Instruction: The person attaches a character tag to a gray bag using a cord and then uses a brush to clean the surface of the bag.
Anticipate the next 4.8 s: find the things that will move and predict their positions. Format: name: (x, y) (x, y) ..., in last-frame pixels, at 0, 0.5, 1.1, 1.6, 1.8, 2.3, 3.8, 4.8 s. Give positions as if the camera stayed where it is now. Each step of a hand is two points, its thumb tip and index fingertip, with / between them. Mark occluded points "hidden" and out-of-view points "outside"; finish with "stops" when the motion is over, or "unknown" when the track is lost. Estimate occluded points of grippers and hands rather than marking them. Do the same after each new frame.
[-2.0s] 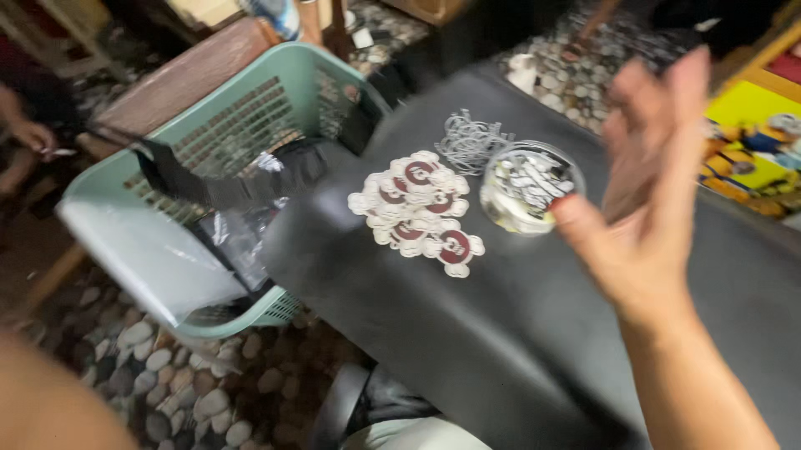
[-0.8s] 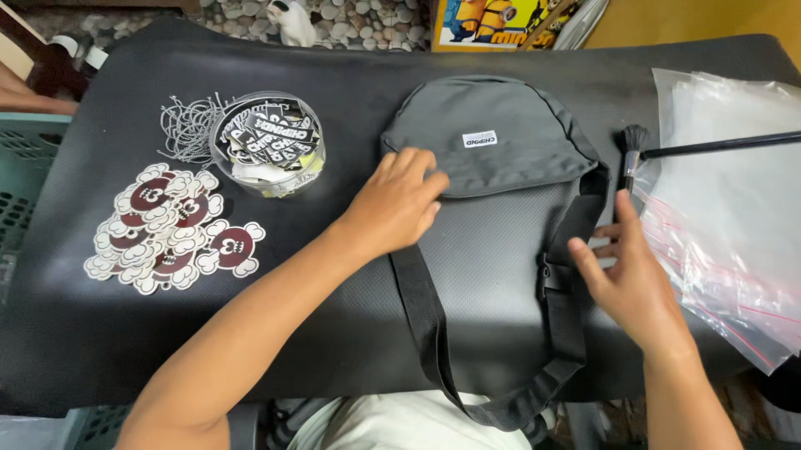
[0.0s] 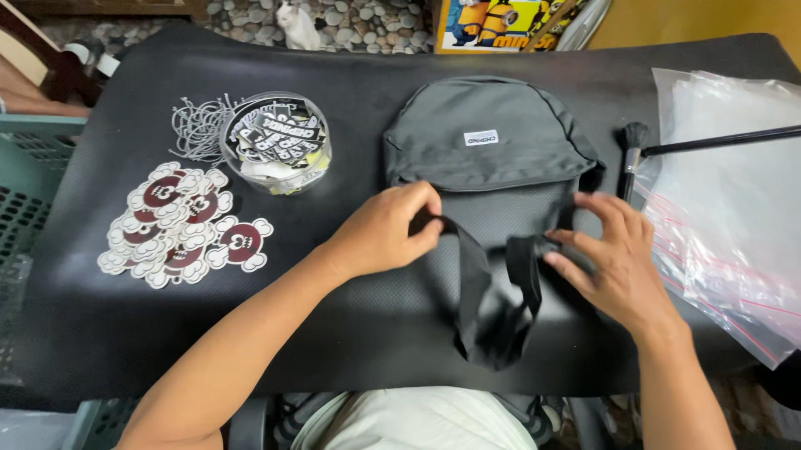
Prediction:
left hand: (437, 227)/(431, 215) (463, 215)/(458, 200) (447, 202)/(500, 157) (475, 206)/(491, 191) (478, 200)/(489, 173) (477, 176)/(478, 166) (453, 208)/(459, 174) (428, 181)/(434, 180)
right hand: (550, 260)/(552, 237) (545, 206)/(549, 196) (522, 261)/(512, 196) (474, 275)/(475, 210) (506, 228)/(477, 204) (519, 239)/(520, 233) (515, 198)/(544, 192) (508, 167)/(513, 155)

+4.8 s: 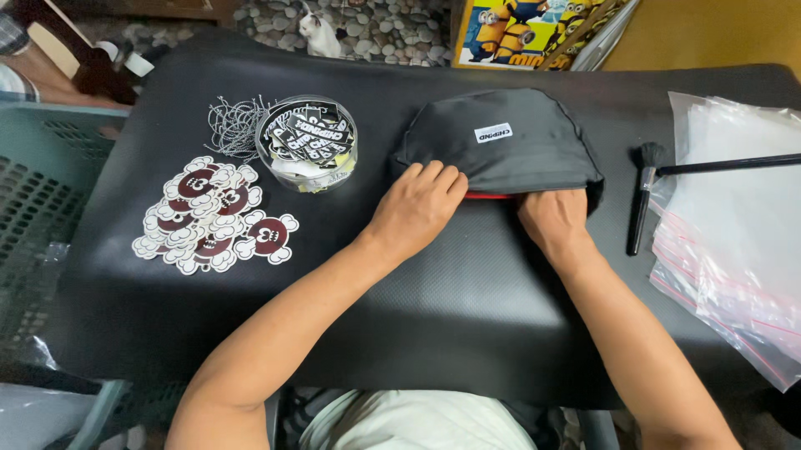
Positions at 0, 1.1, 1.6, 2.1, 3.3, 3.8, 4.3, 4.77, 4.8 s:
gray waist bag with black strap: (498, 144) (483, 161) (494, 175) (501, 185) (505, 167) (504, 172) (496, 184) (486, 194) (483, 193)
left hand: (451, 186)/(456, 186) (422, 212)/(423, 194) (411, 199)/(380, 182) (407, 198)/(390, 163) (507, 195)/(513, 194) (496, 205)/(515, 199) (476, 250)/(498, 225) (476, 269)/(469, 211) (475, 266)/(468, 206)
right hand: (526, 178)/(531, 167) (556, 220)/(570, 200) (611, 220)/(624, 192) (598, 201)/(626, 189) (483, 192)/(494, 190) (483, 212)/(488, 203) (541, 233)/(564, 203) (522, 235)/(552, 195) (521, 231)/(551, 188)

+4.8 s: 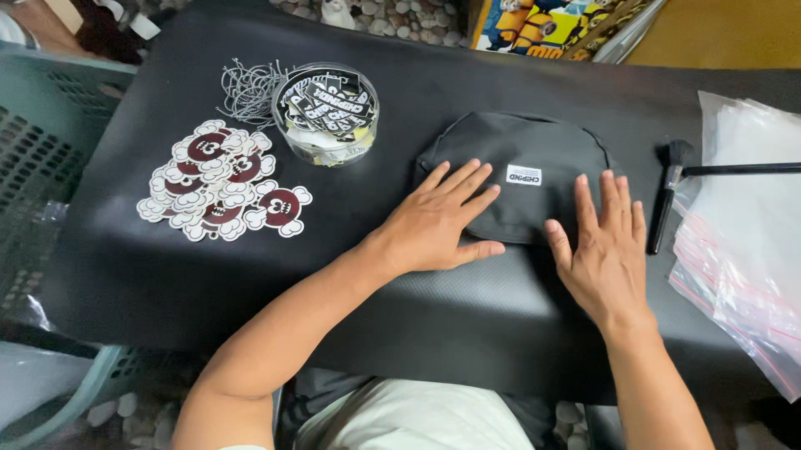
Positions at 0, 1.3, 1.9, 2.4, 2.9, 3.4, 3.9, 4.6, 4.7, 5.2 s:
gray waist bag with black strap: (519, 176) (505, 185) (505, 185) (505, 185) (519, 182) (519, 181) (527, 179) stops
silver ball-chain cord: hidden hidden (260, 60) (427, 140) (522, 130) (521, 161) (480, 185) (470, 191) (468, 193) hidden
left hand: (500, 253)/(495, 191) (232, 75)/(232, 80) (259, 53)/(258, 55) (416, 147)/(417, 140) (459, 193)/(435, 172) (433, 201)/(421, 187) (435, 229)/(418, 195) (438, 219)/(420, 223) (437, 211)/(420, 220) (456, 196)/(448, 214)
right hand: (548, 222)/(583, 180) (514, 191)/(516, 165) (433, 143)/(432, 113) (436, 130)/(436, 133) (547, 140)/(537, 125) (523, 185)/(513, 168) (469, 227)/(473, 196) (465, 215)/(474, 208) stops

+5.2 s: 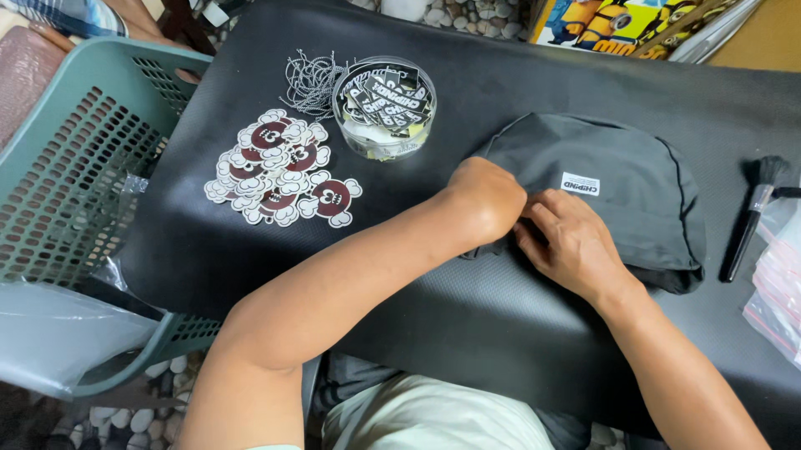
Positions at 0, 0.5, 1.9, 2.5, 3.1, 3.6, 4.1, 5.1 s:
left hand: (504, 201)/(494, 218) (481, 211)/(485, 221) (471, 217)/(462, 193) (474, 219)/(472, 199) (473, 219)/(476, 205) (487, 228)/(488, 210) (485, 220)/(484, 209) (476, 205)/(478, 198)
right hand: (511, 226)/(522, 219) (514, 231)/(520, 212) (482, 234)/(494, 228) (492, 230)/(497, 228) (487, 236)/(503, 232) (499, 210)/(500, 218) (497, 201)/(499, 209) (513, 198)/(507, 191)

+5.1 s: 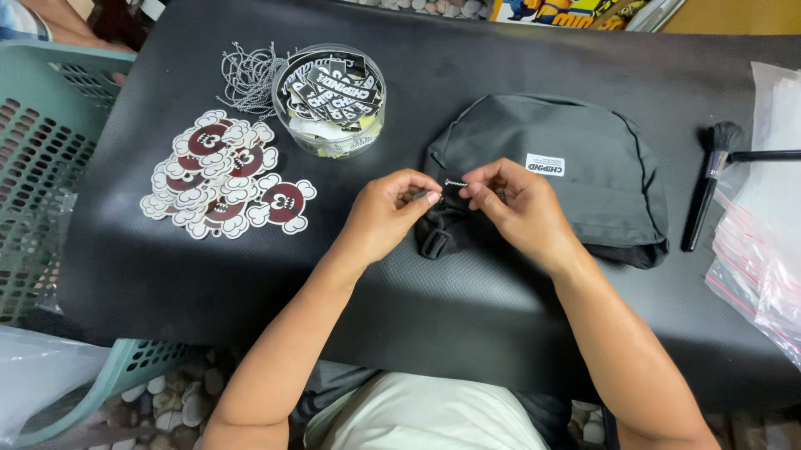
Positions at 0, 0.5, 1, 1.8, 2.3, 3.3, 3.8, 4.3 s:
silver ball-chain cord: (458, 184) (460, 194) (452, 205) (447, 207) (443, 207) (448, 208) (447, 208) (442, 205)
right hand: (473, 187)/(467, 180) (467, 199)/(463, 193) (456, 215)/(461, 208) (449, 218)/(458, 209) (447, 218)/(455, 209) (444, 216)/(452, 209) (445, 214)/(449, 206) (444, 210)/(446, 206)

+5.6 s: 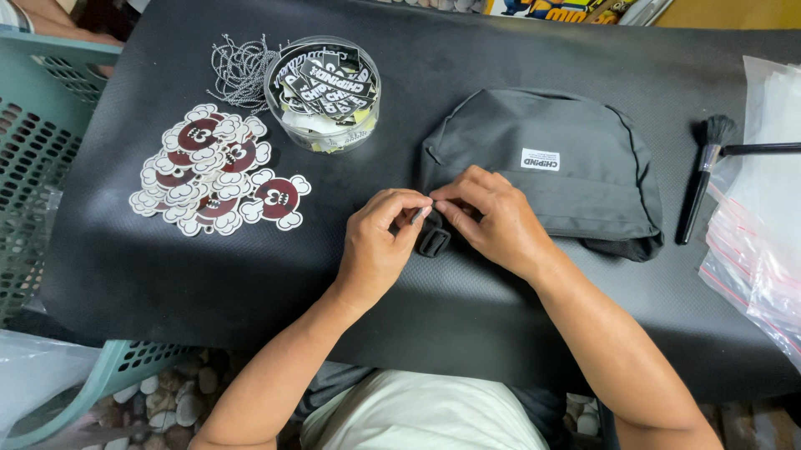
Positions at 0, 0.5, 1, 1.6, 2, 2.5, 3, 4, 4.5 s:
silver ball-chain cord: (434, 201) (435, 202) (435, 202) (433, 206) (435, 202) (463, 197) (467, 187) (456, 186) (455, 187)
left hand: (425, 208)/(430, 205) (417, 211)/(424, 204) (428, 207)/(433, 198) (427, 207)/(425, 208) (426, 204)/(422, 205) (429, 181)/(428, 182) (453, 165)/(463, 147) (454, 153)/(446, 142) (203, 110)/(165, 92)
right hand: (439, 202)/(437, 198) (439, 203)/(443, 199) (437, 205)/(442, 202) (435, 211)/(442, 204) (441, 211)/(444, 203) (491, 199)/(486, 192) (486, 184)/(480, 179) (473, 176)/(474, 169) (472, 177)/(474, 177)

